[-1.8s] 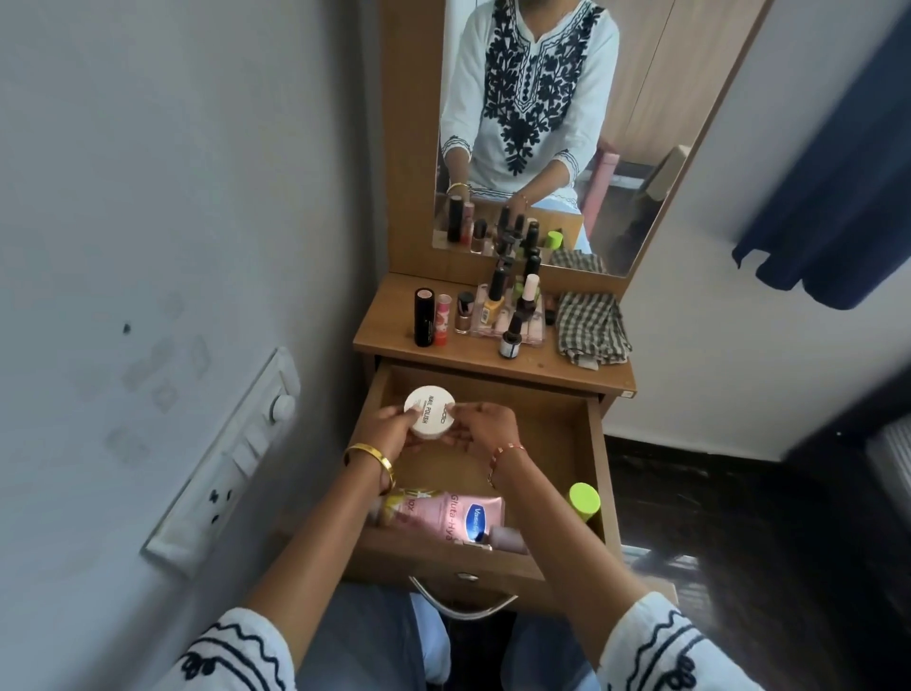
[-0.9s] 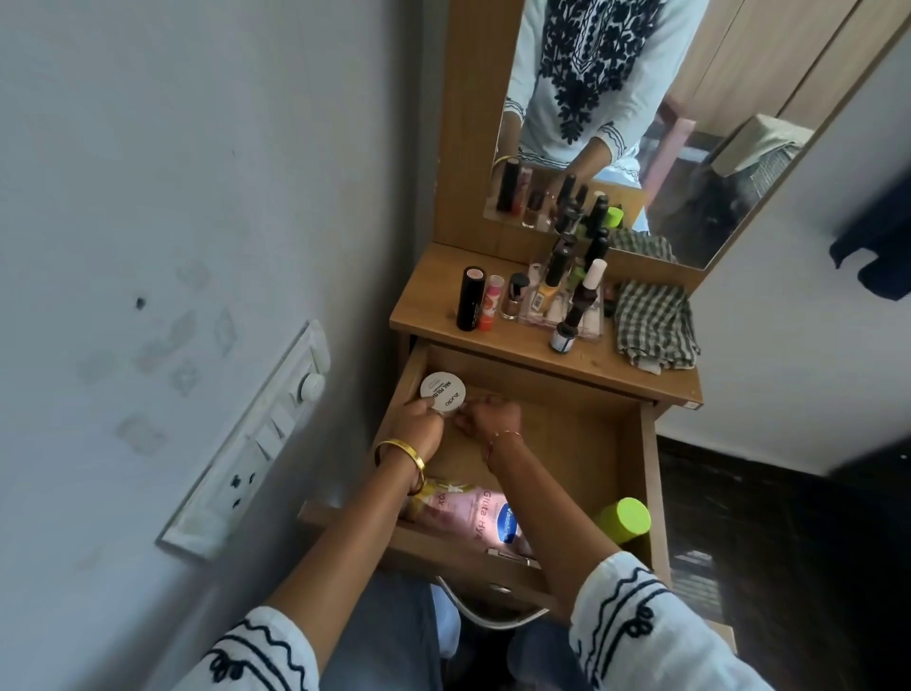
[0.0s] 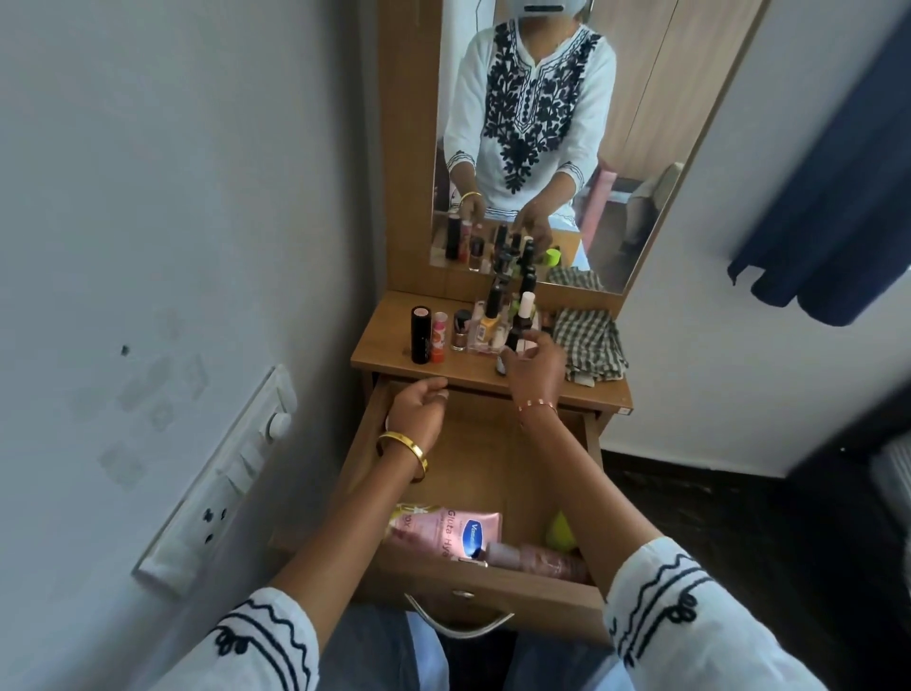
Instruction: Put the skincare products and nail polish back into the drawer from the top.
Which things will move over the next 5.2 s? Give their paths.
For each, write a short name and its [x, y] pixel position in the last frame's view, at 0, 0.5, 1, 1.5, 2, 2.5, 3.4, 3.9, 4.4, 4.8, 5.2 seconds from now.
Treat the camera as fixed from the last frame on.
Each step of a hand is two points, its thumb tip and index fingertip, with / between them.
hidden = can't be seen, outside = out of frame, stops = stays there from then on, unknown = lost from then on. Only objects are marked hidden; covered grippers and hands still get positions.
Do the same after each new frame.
brown nail polish with black cap: [460, 331] [460, 331] [458, 334] [470, 319] [467, 350] [447, 365] [362, 420] [355, 424] [356, 424] [381, 430] [404, 444]
yellow nail polish with black cap: [490, 318] [490, 318] [490, 318] [490, 318] [490, 318] [490, 320] [423, 419] [394, 446] [384, 445] stops
left hand: [444, 395]/[451, 381] [441, 385]/[447, 371] [418, 360]/[428, 344] [427, 360]/[437, 345] [467, 356]/[466, 338] [453, 370]/[448, 352] [372, 433]/[375, 423] [363, 430]/[360, 419] [365, 431]/[362, 418] [385, 444]/[381, 426] [372, 440]/[376, 424]
right hand: [504, 346]/[523, 330] [506, 344]/[524, 326] [469, 310]/[464, 308] [473, 308]/[472, 297] [499, 304]/[499, 306] [502, 299]/[493, 280] [433, 402]/[422, 390] [406, 432]/[394, 423] [392, 431]/[385, 420] [386, 430]/[383, 411] [404, 442]/[406, 429]

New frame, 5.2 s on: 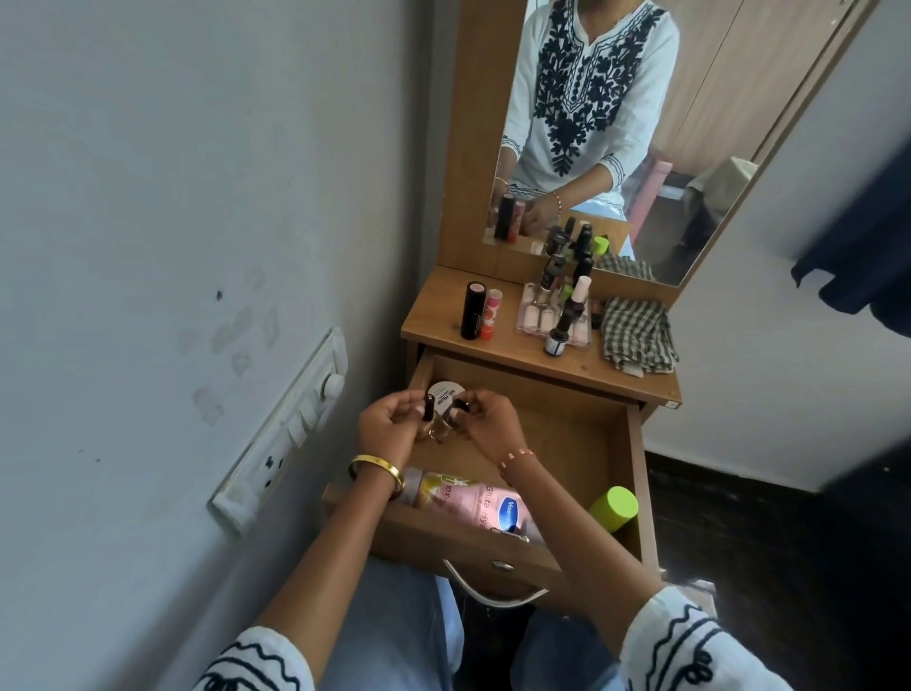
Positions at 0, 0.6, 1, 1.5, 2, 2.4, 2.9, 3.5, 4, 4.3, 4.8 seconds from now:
brown nail polish with black cap: [451, 416] [415, 438] stops
green nail polish with black cap: hidden hidden hidden hidden hidden hidden hidden hidden [599, 274] [608, 240] [594, 262]
dark nail polish with black cap: hidden hidden hidden hidden hidden hidden hidden [562, 263] [568, 256] [597, 214] [577, 225]
left hand: [419, 409]/[423, 394] [397, 410]/[407, 397] [393, 409]/[405, 397] [395, 409]/[408, 396] [420, 396]/[431, 388] [515, 307]/[535, 304] [552, 273]/[566, 255] [551, 267]/[558, 250] [561, 251]/[571, 235] [598, 213]/[606, 192] [573, 230]/[572, 221]
right hand: [449, 415]/[451, 403] [420, 446]/[419, 424] [433, 400]/[437, 387] [424, 402]/[425, 393] [455, 376]/[451, 368] [552, 283]/[546, 283] [619, 269]/[609, 260] [590, 258]/[581, 252] [615, 238]/[605, 234] [621, 202]/[611, 191] [621, 222]/[619, 206]

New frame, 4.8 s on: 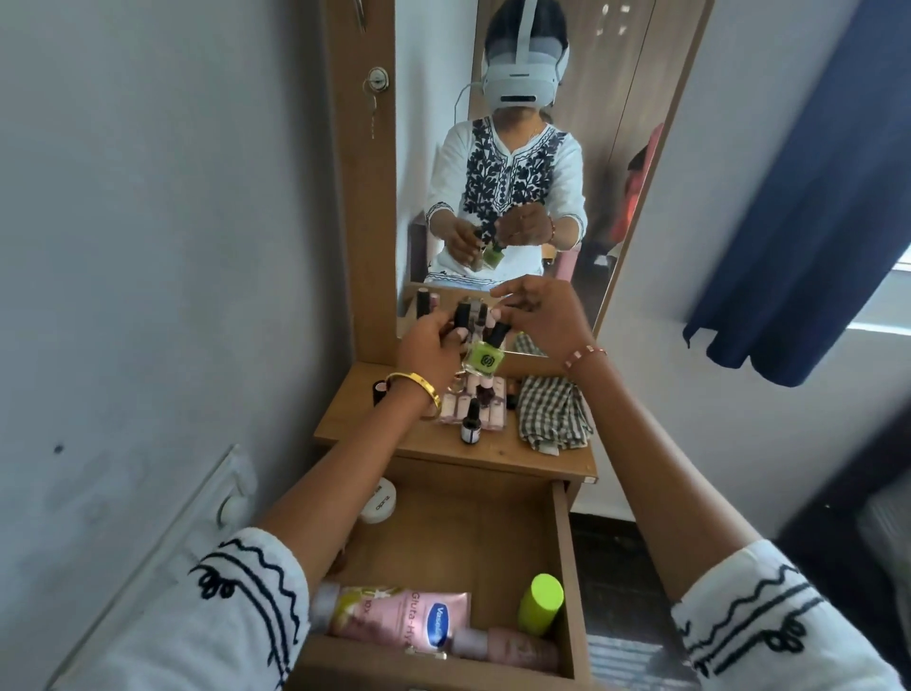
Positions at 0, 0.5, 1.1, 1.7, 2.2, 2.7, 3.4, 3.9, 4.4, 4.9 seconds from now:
green nail polish with black cap: [487, 352] [408, 462] [379, 530] [366, 531] stops
dark nail polish with black cap: [460, 323] [368, 450] [341, 509] [345, 516] stops
left hand: [457, 328]/[459, 318] [381, 444]/[378, 424] [357, 511]/[359, 484] [352, 507]/[365, 486] [349, 509]/[360, 486] [347, 497]/[364, 474] [455, 375]/[461, 364] [457, 368]/[457, 350] [457, 372]/[456, 352] [458, 370]/[462, 347]
right hand: [499, 317]/[497, 302] [435, 422]/[431, 412] [394, 503]/[392, 493] [382, 505]/[376, 496] [379, 509]/[371, 497] [376, 507]/[375, 489] [506, 364]/[505, 372] [492, 352]/[495, 352] [471, 355]/[464, 344] [483, 343]/[489, 336]

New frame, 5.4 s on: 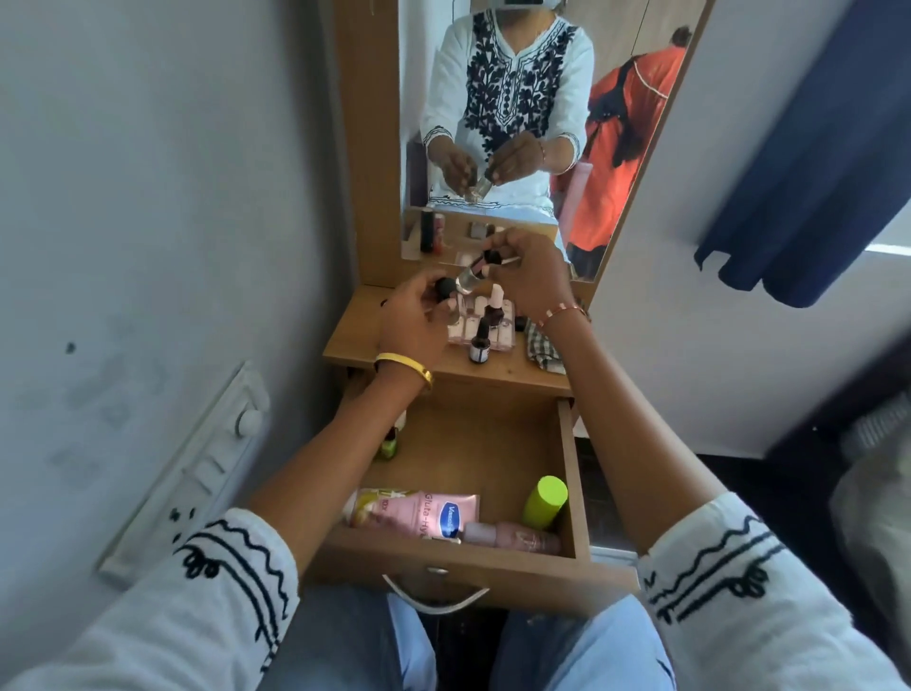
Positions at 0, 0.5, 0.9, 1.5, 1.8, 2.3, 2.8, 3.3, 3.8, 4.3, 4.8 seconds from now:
glass nail polish with black cap: [443, 292] [380, 406] [361, 441] [366, 457] [367, 458] [365, 462] stops
clear nail polish with black cap: [474, 272] [424, 398] [387, 452] [385, 457] [384, 460] stops
dark serum dropper bottle with white label: [480, 343] [480, 343] [480, 343] [480, 343] [480, 343] [480, 343] [480, 343] [481, 347] [482, 350] [465, 400] [463, 435]
left hand: [447, 301]/[446, 275] [389, 412]/[384, 385] [365, 446]/[369, 418] [355, 446]/[364, 429] [361, 454]/[368, 431] [366, 466]/[371, 433] [353, 435]/[364, 419] [436, 366]/[447, 348] [452, 364]/[458, 336] [457, 407]/[456, 391] [450, 446]/[456, 427]
right hand: [487, 267]/[483, 251] [434, 388]/[426, 371] [399, 451]/[388, 436] [395, 458]/[383, 442] [399, 463]/[382, 444] [389, 464]/[386, 442] [414, 448]/[410, 434] [477, 334]/[476, 317] [487, 337]/[484, 320] [475, 375]/[478, 367] [474, 413]/[473, 408]

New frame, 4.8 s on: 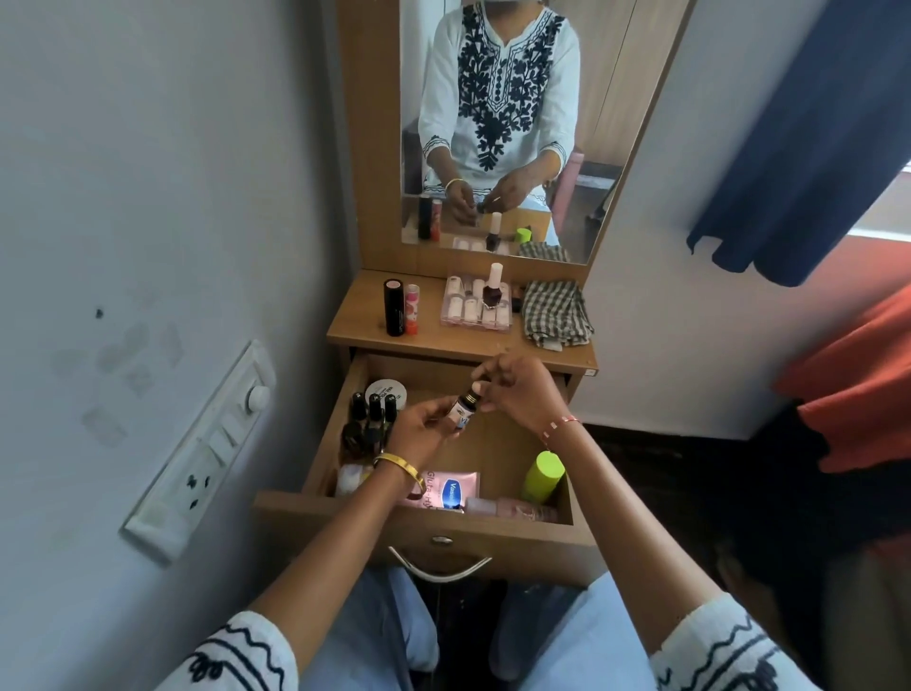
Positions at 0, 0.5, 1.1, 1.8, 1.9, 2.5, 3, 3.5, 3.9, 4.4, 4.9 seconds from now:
dark serum dropper bottle with white label: [464, 409] [514, 442] [509, 474] stops
maroon nail polish with white cap: [492, 286] [492, 286] [492, 286] [492, 286] [492, 286] [493, 286] [480, 332] [528, 422] [534, 454] hidden hidden
left hand: [453, 419]/[457, 402] [460, 433]/[469, 422] [463, 435]/[472, 430] [460, 416]/[475, 411] [455, 392]/[471, 387] [464, 315]/[477, 306] [463, 338]/[468, 332] [465, 429]/[477, 419] [463, 436]/[477, 430] stops
right hand: [475, 386]/[474, 381] [521, 427]/[515, 422] [511, 454]/[507, 448] [498, 404]/[502, 404] [497, 375]/[500, 377] [496, 276]/[495, 260] [480, 317]/[486, 309] [534, 409]/[528, 402] [544, 436]/[538, 424] [548, 434]/[540, 420] [550, 431]/[541, 421]

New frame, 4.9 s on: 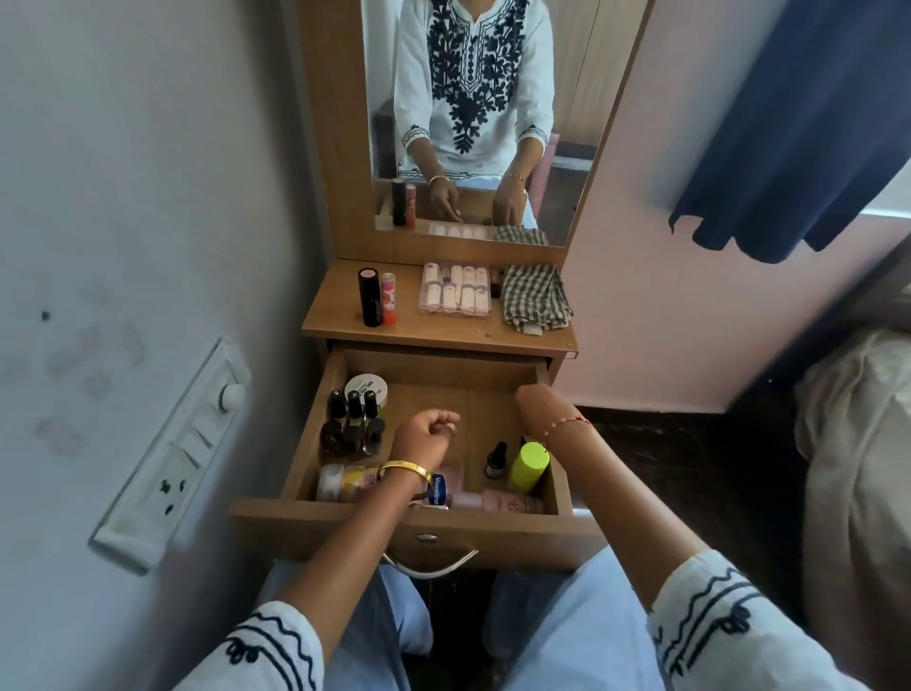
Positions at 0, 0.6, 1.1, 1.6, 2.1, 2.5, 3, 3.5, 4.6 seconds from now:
black lipstick tube: [370, 296] [370, 296] [369, 295] [378, 303] [438, 379] [445, 402] [448, 408] [452, 412] [520, 383]
pink lip balm tube: [389, 298] [389, 298] [387, 298] [398, 308] [485, 368] [513, 393] [510, 403] stops
left hand: [448, 425]/[461, 419] [420, 396]/[429, 384] [366, 301]/[348, 277] [382, 309]/[373, 288] [442, 382]/[432, 358] [450, 405]/[440, 387] [450, 411]/[440, 391] [454, 415]/[445, 393] [450, 411]/[455, 395]
right hand: [532, 415]/[523, 406] [455, 343]/[450, 342] [394, 285]/[393, 264] [404, 303]/[403, 289] [490, 365]/[492, 354] [518, 390]/[512, 386] [517, 402]/[512, 396] [501, 378]/[510, 369] [527, 377]/[521, 366]

